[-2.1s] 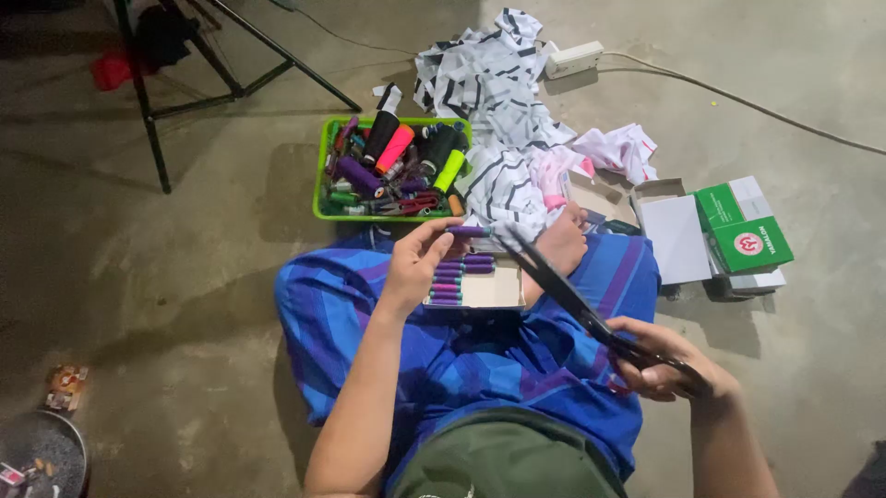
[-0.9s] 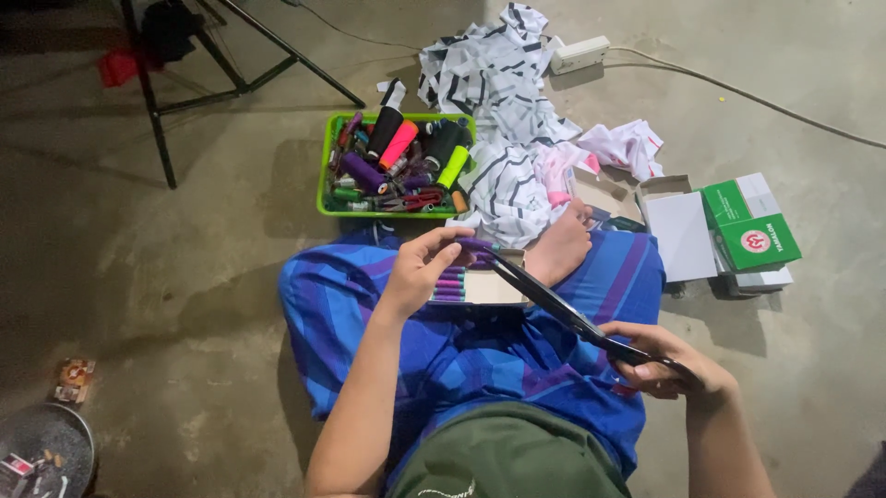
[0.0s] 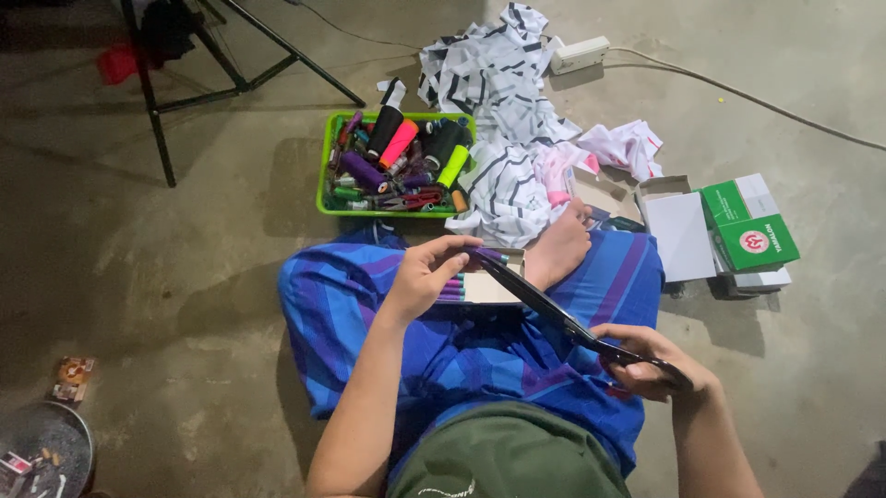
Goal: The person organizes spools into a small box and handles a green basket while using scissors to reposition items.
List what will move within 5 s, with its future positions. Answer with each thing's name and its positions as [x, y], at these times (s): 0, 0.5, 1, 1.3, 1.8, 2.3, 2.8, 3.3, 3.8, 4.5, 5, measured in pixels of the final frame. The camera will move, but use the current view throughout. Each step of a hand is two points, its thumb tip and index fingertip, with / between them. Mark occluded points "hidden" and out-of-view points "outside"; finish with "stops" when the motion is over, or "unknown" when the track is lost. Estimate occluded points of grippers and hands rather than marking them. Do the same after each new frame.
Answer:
large black tailor scissors: [576, 329] [578, 341] [583, 339] [613, 299] [577, 293] [574, 262] stops
small purple thread spool: [486, 255] [487, 255] [477, 240] [473, 235] [482, 241] [506, 261] [515, 269] [519, 267] [511, 273] [521, 264] [509, 287]
left hand: [466, 256]/[481, 239] [469, 257]/[483, 244] [459, 246]/[472, 232] [468, 243]/[469, 225] [476, 259]/[477, 231] [497, 272]/[501, 250] [511, 284]/[508, 250] [520, 305]/[523, 303] [518, 290]/[508, 242] [505, 313]/[503, 266] [503, 277]/[506, 269]
right hand: [632, 372]/[584, 348] [630, 381]/[582, 353] [633, 387]/[583, 349] [618, 354]/[616, 300] [562, 350]/[588, 301] [559, 313]/[565, 264] [528, 277]/[531, 261] [536, 273]/[534, 262] [526, 279]/[526, 264] [538, 272]/[539, 257] [531, 284]/[522, 286]

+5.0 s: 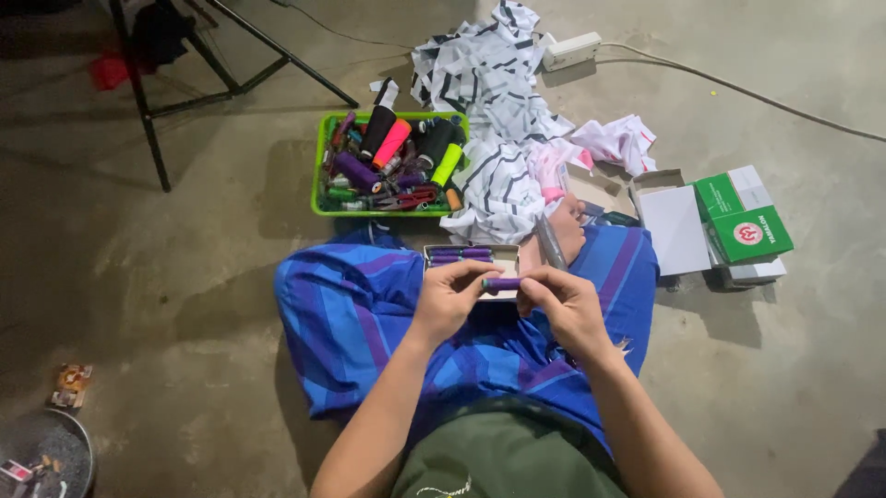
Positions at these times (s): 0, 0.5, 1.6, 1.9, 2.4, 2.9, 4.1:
large black tailor scissors: [556, 260] [556, 260] [556, 260] [556, 260] [556, 260] [556, 260] [566, 288]
small purple thread spool: [503, 284] [503, 283] [510, 270] [506, 273] [501, 276] [498, 279] [483, 261]
left hand: [497, 274]/[499, 266] [488, 273]/[492, 270] [507, 294]/[492, 248] [497, 282]/[498, 255] [496, 285]/[498, 262] [495, 287]/[499, 261] [474, 275]/[477, 249]
right hand: [524, 280]/[516, 283] [520, 281]/[515, 275] [529, 274]/[526, 265] [527, 274]/[521, 277] [511, 285]/[513, 268] [521, 274]/[513, 295] [554, 323]/[574, 305]

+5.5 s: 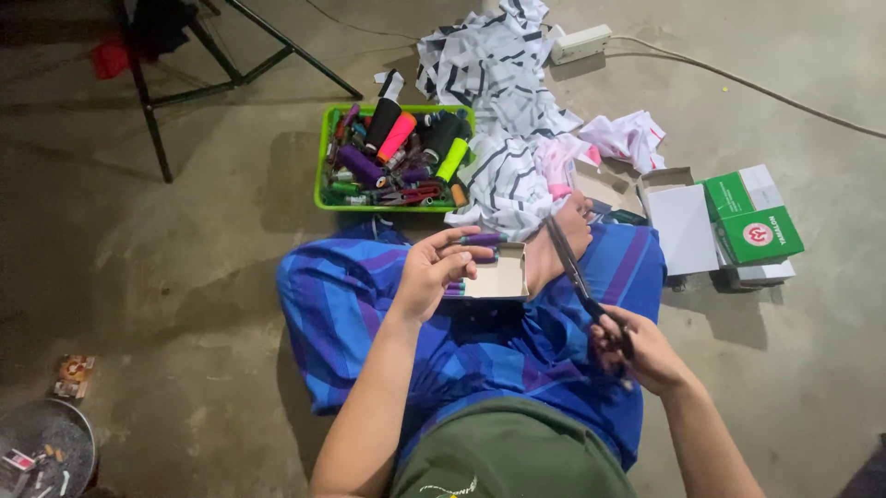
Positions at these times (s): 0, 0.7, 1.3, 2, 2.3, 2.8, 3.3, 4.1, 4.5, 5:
large black tailor scissors: [588, 302] [595, 321] [594, 320] [596, 330] [612, 285] [574, 275] stops
small purple thread spool: [483, 239] [482, 249] [490, 262] [488, 264] [477, 247] [509, 269] [507, 284] [480, 265] stops
left hand: [469, 256]/[477, 229] [466, 259]/[478, 239] [471, 277]/[492, 256] [472, 276]/[492, 256] [465, 261]/[474, 235] [498, 268]/[504, 253] [371, 273]/[365, 262] [436, 256]/[435, 237] [433, 261]/[433, 240] [428, 262]/[434, 245]
right hand: [598, 317]/[585, 311] [670, 368]/[616, 327] [673, 353]/[615, 325] [663, 364]/[613, 333] [624, 335]/[623, 294] [560, 317]/[570, 279] [519, 288]/[518, 280] [488, 270]/[488, 264] [491, 272]/[490, 256] [480, 275]/[486, 261]

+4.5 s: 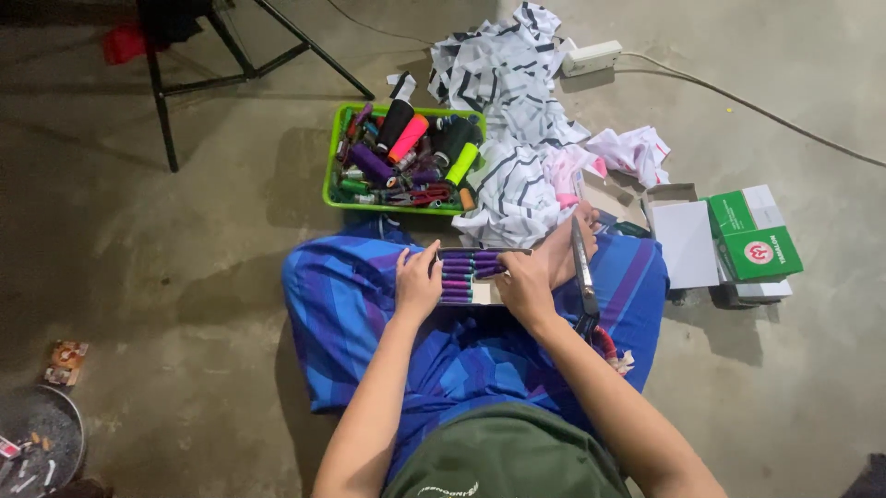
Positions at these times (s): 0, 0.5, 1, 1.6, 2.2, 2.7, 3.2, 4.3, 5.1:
small purple thread spool: hidden hidden hidden hidden hidden hidden hidden [382, 203] [489, 228]
red thread snips: [419, 196] [419, 196] [419, 196] [419, 196] [419, 196] [419, 196] [420, 193] [494, 147] [549, 222]
left hand: [439, 263]/[440, 241] [434, 263]/[440, 246] [428, 260]/[435, 246] [436, 258]/[447, 239] [443, 263]/[444, 241] [409, 219]/[416, 210] [393, 203]/[394, 197] [393, 202]/[385, 198] [477, 231]/[474, 220]
right hand: [496, 276]/[496, 260] [486, 279]/[493, 265] [516, 279]/[519, 266] [529, 274]/[535, 256] [533, 278]/[540, 262] [550, 294]/[539, 262] [447, 200]/[437, 193] [482, 154]/[489, 160] [515, 231]/[514, 218]

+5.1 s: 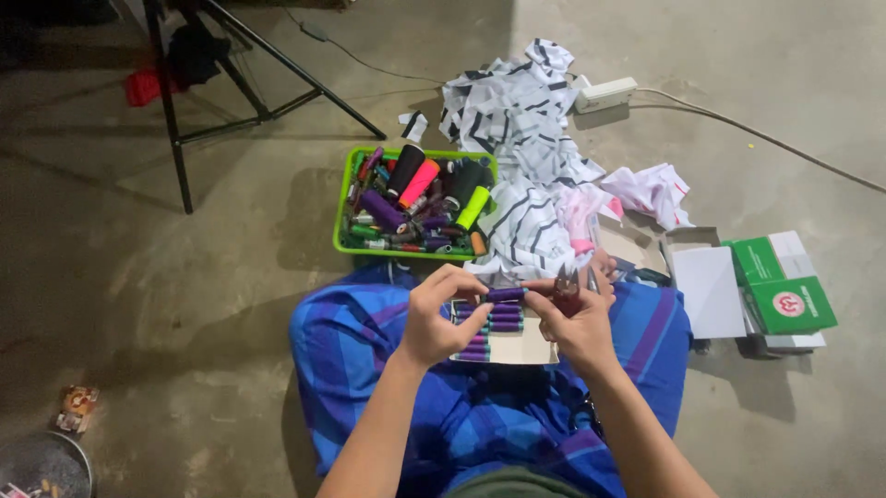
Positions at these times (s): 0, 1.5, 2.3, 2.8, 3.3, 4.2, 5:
small purple thread spool: [504, 295] [543, 342] [534, 347] [528, 348] [530, 352] [524, 343] [520, 339]
red thread snips: [566, 288] [614, 408] [589, 397] [585, 368] [589, 364] [585, 358] [581, 394]
left hand: [491, 302]/[488, 292] [536, 366]/[509, 299] [534, 361]/[520, 305] [538, 369]/[522, 321] [534, 370]/[535, 333] [535, 363]/[532, 326] [531, 359]/[526, 325]
right hand: [530, 296]/[529, 281] [575, 358]/[569, 363] [549, 367]/[548, 354] [547, 351]/[539, 357] [545, 361]/[541, 345] [546, 338]/[543, 354] [566, 356]/[581, 415]

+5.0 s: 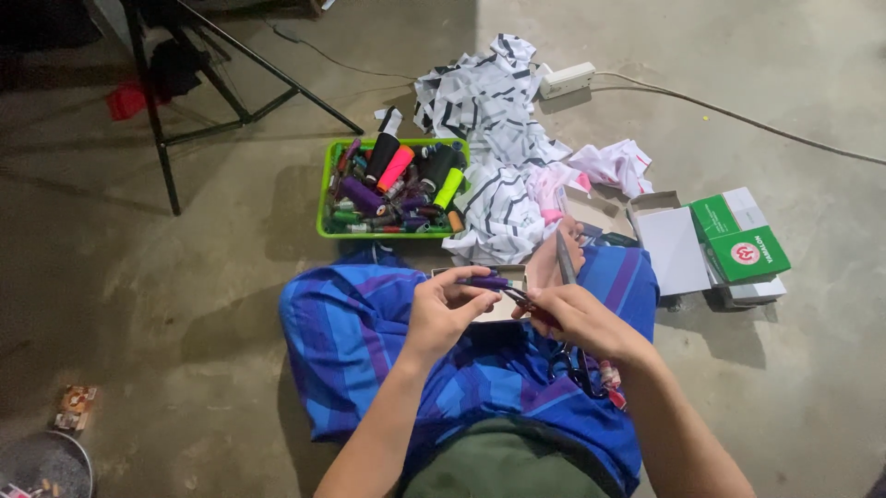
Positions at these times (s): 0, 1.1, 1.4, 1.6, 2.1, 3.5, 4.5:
small purple thread spool: [486, 282] [498, 291] [499, 292] [499, 294] [500, 293] [484, 300] [482, 298]
red thread snips: [533, 308] [528, 309] [522, 306] [523, 308] [542, 297] [537, 292] [507, 293]
left hand: [496, 299]/[491, 270] [498, 307]/[502, 277] [500, 309]/[503, 279] [499, 309]/[502, 280] [504, 313]/[503, 278] [496, 311]/[498, 309] [438, 285]/[432, 273]
right hand: [522, 283]/[539, 334] [521, 303]/[529, 331] [519, 300]/[526, 327] [516, 304]/[526, 330] [506, 300]/[510, 289] [500, 295]/[501, 298] [499, 300]/[502, 289]

